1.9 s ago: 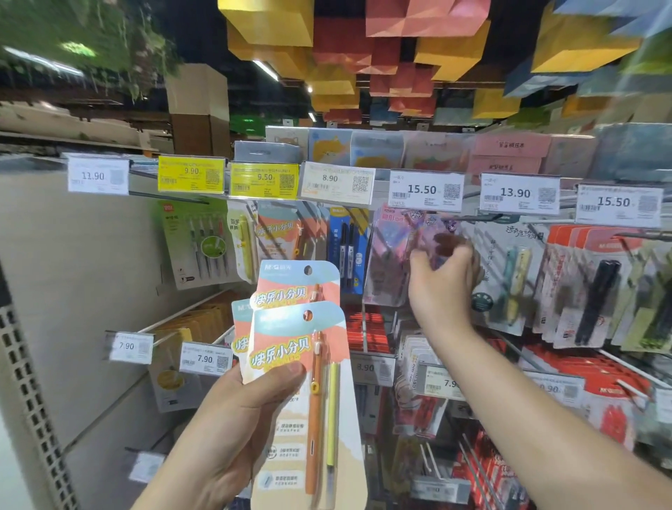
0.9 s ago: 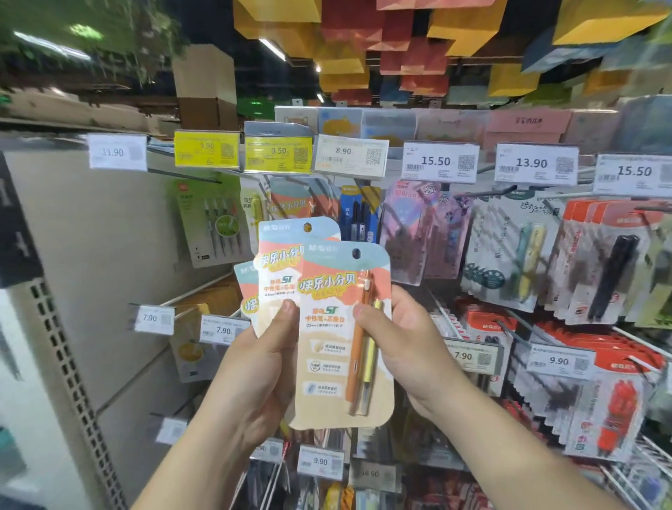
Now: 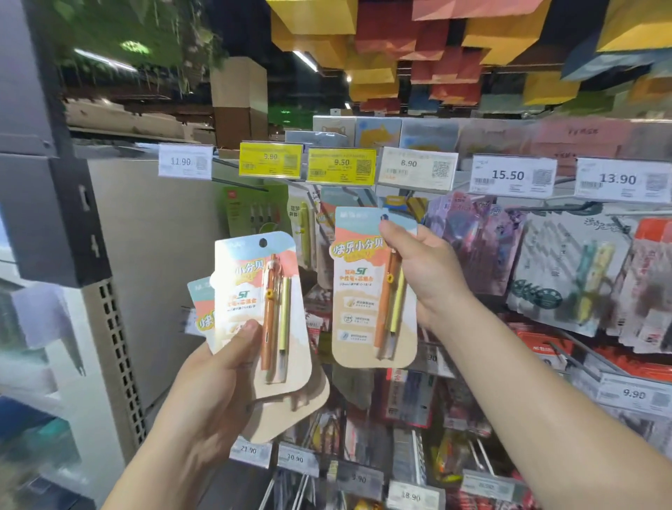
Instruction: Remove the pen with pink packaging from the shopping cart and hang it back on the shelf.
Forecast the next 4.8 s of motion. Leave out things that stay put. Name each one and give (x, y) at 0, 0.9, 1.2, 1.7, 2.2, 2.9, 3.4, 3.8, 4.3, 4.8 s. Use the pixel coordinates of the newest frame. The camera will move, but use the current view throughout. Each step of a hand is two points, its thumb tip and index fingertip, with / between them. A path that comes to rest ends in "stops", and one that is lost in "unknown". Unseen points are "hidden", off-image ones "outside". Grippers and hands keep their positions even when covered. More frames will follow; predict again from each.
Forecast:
orange pen pack with pastel card: (375, 287) (312, 238) (315, 239) (326, 255) (316, 250) (322, 249) (336, 237) (335, 235) (323, 214) (323, 214)
orange pen pack with pastel card: (262, 315) (242, 308) (241, 309) (236, 314) (239, 316) (241, 316) (247, 316) (249, 322) (286, 317) (348, 296)
orange pen pack with pastel card: (262, 394) (241, 391) (240, 393) (238, 403) (243, 403) (246, 397) (248, 399) (249, 410) (262, 380) (266, 350)
left hand: (256, 323)/(275, 318) (234, 317)/(254, 311) (234, 316)/(255, 310) (229, 321)/(247, 313) (232, 323)/(250, 314) (234, 324)/(251, 316) (240, 322)/(256, 316) (245, 335)/(257, 328) (280, 331)/(289, 323) (257, 320)/(279, 324)
right hand: (373, 225)/(380, 237) (338, 183)/(333, 193) (341, 188)/(340, 199) (347, 198)/(347, 207) (342, 191)/(336, 200) (353, 190)/(353, 197) (363, 184)/(376, 187) (361, 200)/(376, 193) (309, 248)/(303, 259) (357, 234)/(353, 238)

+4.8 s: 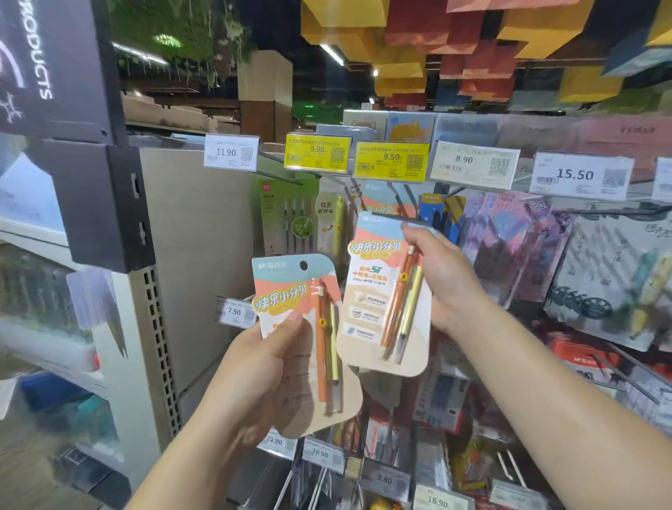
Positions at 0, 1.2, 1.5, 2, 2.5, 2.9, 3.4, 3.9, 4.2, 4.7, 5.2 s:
orange pen pack with pastel card: (386, 294) (390, 256) (381, 246) (378, 246) (380, 250) (382, 239) (381, 237) (386, 202) stops
orange pen pack with pastel card: (307, 345) (306, 338) (306, 336) (303, 338) (305, 339) (301, 339) (296, 335) (315, 328) (327, 325) (364, 320) (373, 289)
left hand: (298, 314)/(319, 319) (299, 306)/(316, 308) (297, 304)/(315, 306) (296, 306)/(314, 310) (296, 305)/(314, 310) (291, 306)/(310, 313) (283, 303)/(300, 308) (307, 299)/(325, 304) (323, 296)/(339, 296) (348, 270)/(361, 265) (374, 221)/(377, 223)
right hand: (399, 232)/(393, 235) (395, 195)/(393, 202) (392, 204)/(398, 224) (394, 186)/(394, 206) (385, 174)/(385, 196) (402, 184)/(410, 191) (405, 184)/(416, 190) (395, 216)/(402, 221) (355, 237)/(354, 240) (368, 236)/(362, 237) (379, 205)/(373, 212)

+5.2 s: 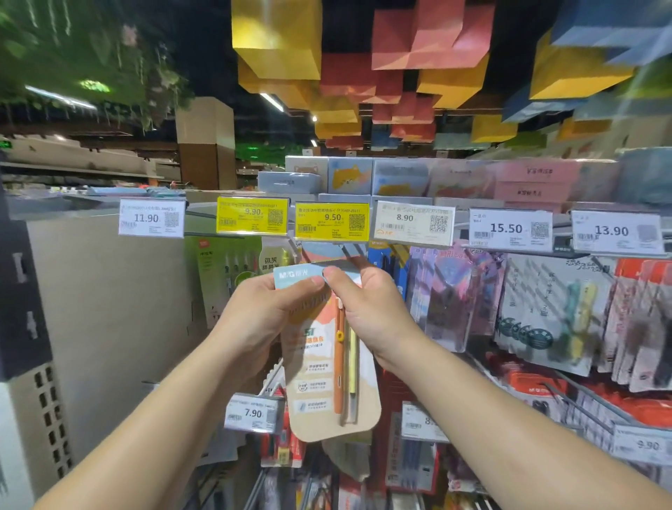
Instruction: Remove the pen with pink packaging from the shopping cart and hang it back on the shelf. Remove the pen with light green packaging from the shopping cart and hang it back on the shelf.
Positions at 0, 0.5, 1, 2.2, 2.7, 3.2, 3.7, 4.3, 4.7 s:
orange pen pack with pastel card: (328, 352) (330, 320) (330, 317) (330, 295) (333, 292) (333, 292) hidden hidden hidden
left hand: (322, 281)/(326, 282) (330, 259)/(331, 272) (329, 244)/(330, 256) (263, 295)/(264, 289) (245, 350)/(258, 340) outside/(338, 466) outside unknown
right hand: (326, 264)/(320, 271) (335, 250)/(330, 250) (335, 242)/(325, 250) (341, 235)/(347, 243) (363, 292)/(368, 286) (483, 485)/(473, 493) unknown

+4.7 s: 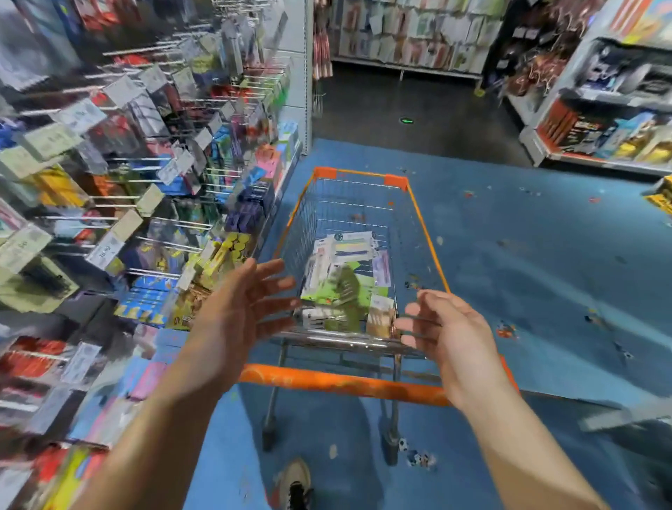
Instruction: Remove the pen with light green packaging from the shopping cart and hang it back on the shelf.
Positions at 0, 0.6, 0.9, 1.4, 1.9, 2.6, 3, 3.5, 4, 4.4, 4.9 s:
light green four-pen pack: (334, 313) (334, 313) (334, 313) (334, 313) (334, 313) (335, 308) (330, 312) (337, 306) (341, 298) (343, 279) (328, 250)
light green four-pen pack: hidden (330, 283) (330, 283) (330, 283) (330, 283) (329, 285) (344, 297) (355, 297) (363, 288) (355, 259) (351, 226)
light green four-pen pack: hidden (350, 288) (350, 288) (350, 288) (350, 288) (350, 288) (330, 290) (337, 283) (340, 269) (328, 243) (311, 218)
left hand: (254, 260)/(284, 266) (293, 223)/(314, 235) (312, 237)/(325, 248) (321, 291)/(324, 297) (322, 304)/(323, 301) (316, 297)/(318, 304) (328, 303)/(324, 310) (322, 288)/(312, 301) (322, 257)/(314, 262) (334, 237)/(336, 253) (312, 217)/(322, 214)
right hand: (425, 298)/(416, 295) (398, 261)/(394, 264) (380, 266)/(377, 269) (353, 307)/(360, 323) (340, 313)/(354, 333) (342, 301)/(358, 316) (336, 293)/(353, 307) (347, 289)/(356, 307) (359, 289)/(355, 293) (354, 257)/(350, 272) (340, 227)/(350, 225)

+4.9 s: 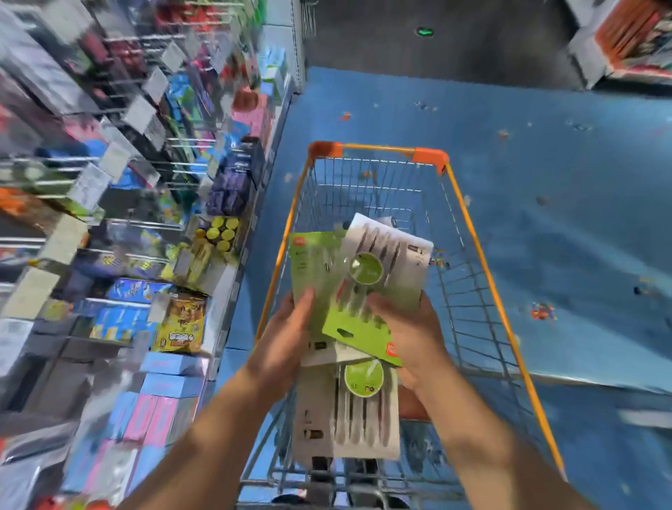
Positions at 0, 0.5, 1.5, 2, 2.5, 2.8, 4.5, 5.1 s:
light green four-pen pack: (349, 400) (321, 431) (426, 442) outside hidden hidden hidden hidden
light green four-pen pack: (378, 289) (318, 297) (179, 292) outside hidden hidden hidden hidden
light green four-pen pack: (313, 286) (353, 260) outside outside hidden hidden hidden hidden
left hand: (314, 286)/(331, 280) (313, 303)/(304, 294) (195, 310)/(154, 297) outside unknown
right hand: (362, 299)/(375, 285) (329, 292)/(375, 250) (432, 392)/(421, 368) outside unknown

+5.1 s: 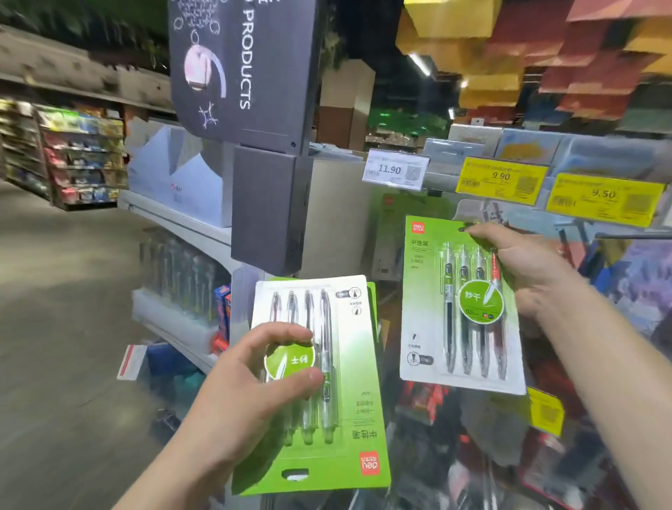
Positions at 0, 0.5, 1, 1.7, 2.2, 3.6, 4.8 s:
light green four-pen pack: (462, 305) (406, 260) (393, 243) (394, 242) (406, 241) (415, 236) (415, 236)
light green four-pen pack: (315, 384) (323, 340) (326, 334) (331, 331) (335, 340) (386, 326) (381, 320)
light green four-pen pack: (373, 315) (282, 244) (378, 264) (385, 265) (390, 279) (325, 339) (368, 389)
left hand: (325, 379)/(313, 345) (339, 347)/(316, 308) (345, 345)/(319, 301) (335, 334)/(327, 296) (340, 345)/(334, 313) (350, 327)/(317, 256) (372, 352)/(353, 299)
right hand: (455, 228)/(455, 232) (416, 195)/(422, 199) (388, 185)/(394, 176) (415, 194)/(413, 202) (430, 205)/(429, 205) (417, 315)/(410, 319) (443, 321)/(420, 309)

